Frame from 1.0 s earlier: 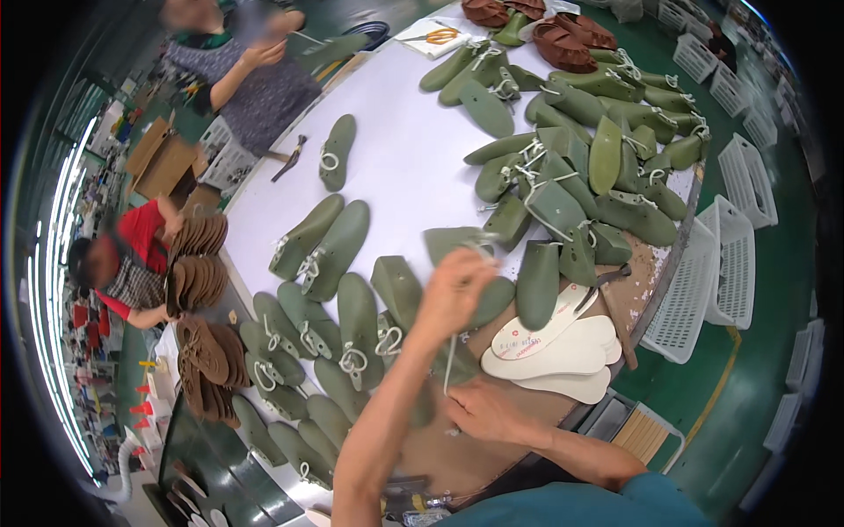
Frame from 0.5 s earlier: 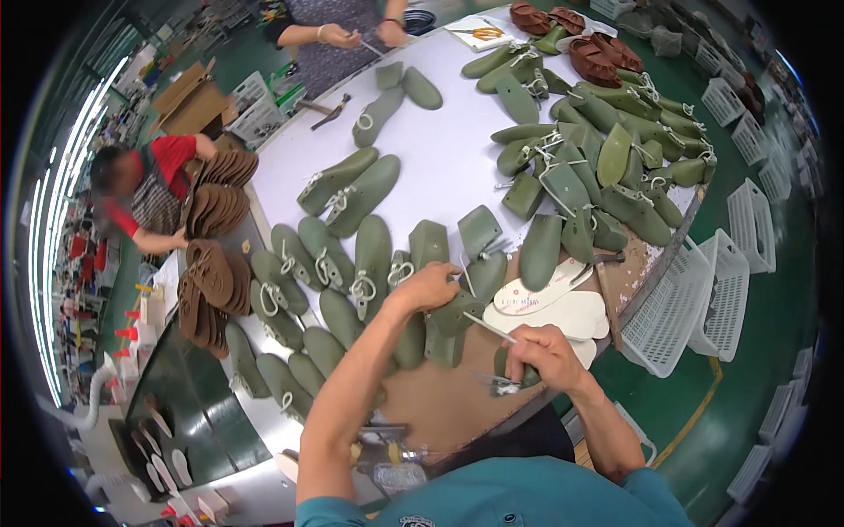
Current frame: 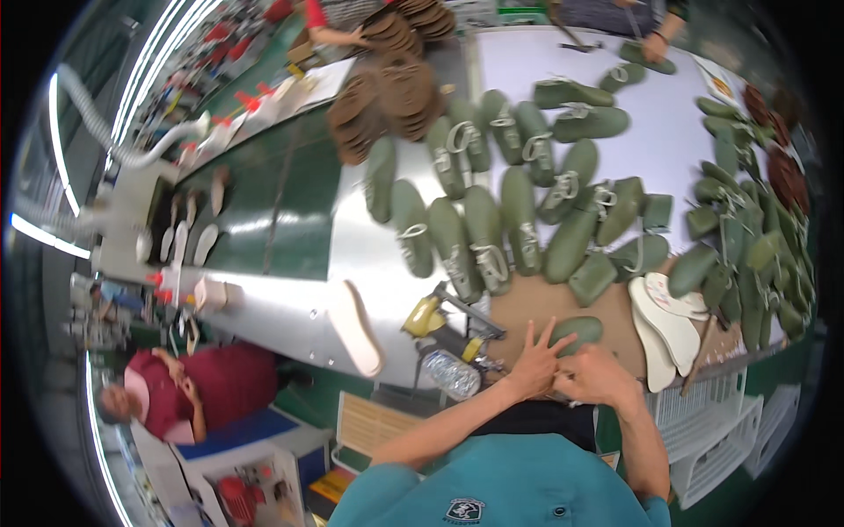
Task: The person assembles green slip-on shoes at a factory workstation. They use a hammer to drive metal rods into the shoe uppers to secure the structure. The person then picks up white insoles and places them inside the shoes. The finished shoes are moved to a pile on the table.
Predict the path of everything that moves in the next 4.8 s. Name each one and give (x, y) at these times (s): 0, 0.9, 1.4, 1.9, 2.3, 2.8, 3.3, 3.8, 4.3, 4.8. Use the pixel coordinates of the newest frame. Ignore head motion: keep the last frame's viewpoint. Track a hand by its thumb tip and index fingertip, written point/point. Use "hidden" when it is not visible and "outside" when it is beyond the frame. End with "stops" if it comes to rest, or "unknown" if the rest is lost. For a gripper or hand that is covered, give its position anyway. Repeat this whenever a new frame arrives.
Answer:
green shoe last with white string: (380, 178) (380, 178) (380, 178) (380, 178) (380, 178) (380, 178) (388, 182) (375, 288) (384, 300) (374, 330)
white insole: (353, 327) (353, 327) (353, 327) (353, 327) (353, 327) (354, 315) (355, 320) (350, 311) (329, 313) (343, 332)
green shoe last front piece: (576, 335) (535, 350) stops
left hand: (562, 377)/(573, 355) (517, 470)/(504, 459) (533, 470)/(528, 463) (453, 456)/(456, 452) (378, 339)/(347, 326) (349, 333)/(331, 320) (371, 344)/(346, 326) (375, 333)/(353, 318) (343, 330)/(312, 316) (345, 346)/(340, 328)
right hand: (564, 373)/(576, 373) (589, 326)/(592, 299) (600, 319)/(610, 293) (593, 339)/(601, 316) (433, 308)/(444, 281) (402, 260)/(413, 237) (369, 169)/(375, 146) (368, 282)/(368, 260) (370, 301)/(382, 266) (365, 318)/(365, 299)

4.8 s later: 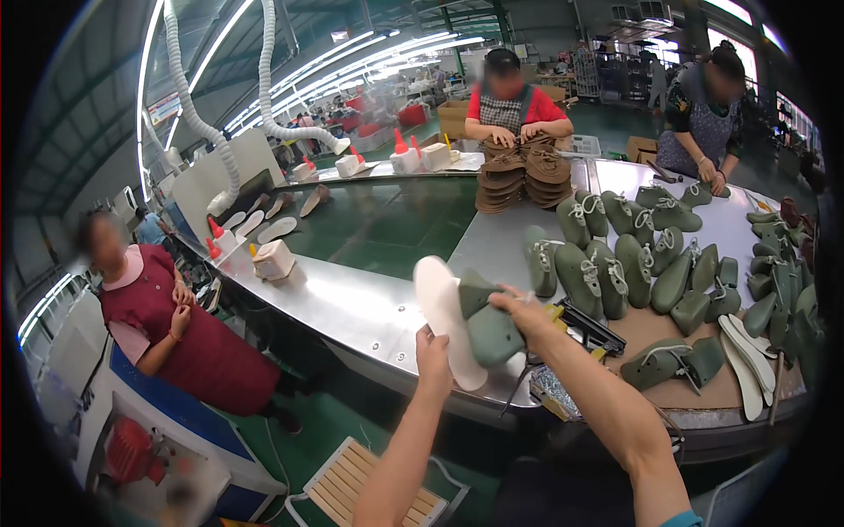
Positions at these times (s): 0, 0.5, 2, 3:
green shoe last with white string: (488, 323) (508, 449) hidden hidden
white insole: (446, 320) (539, 428) (566, 523) (585, 503)
yellow and black nail gun: (580, 335) (580, 335) (580, 335) outside
left hand: (441, 334)/(439, 319) (485, 456)/(534, 443) outside/(605, 507) (594, 520)/(608, 486)
right hand: (491, 298)/(489, 290) (519, 510)/(543, 462) (586, 383)/(586, 376) outside

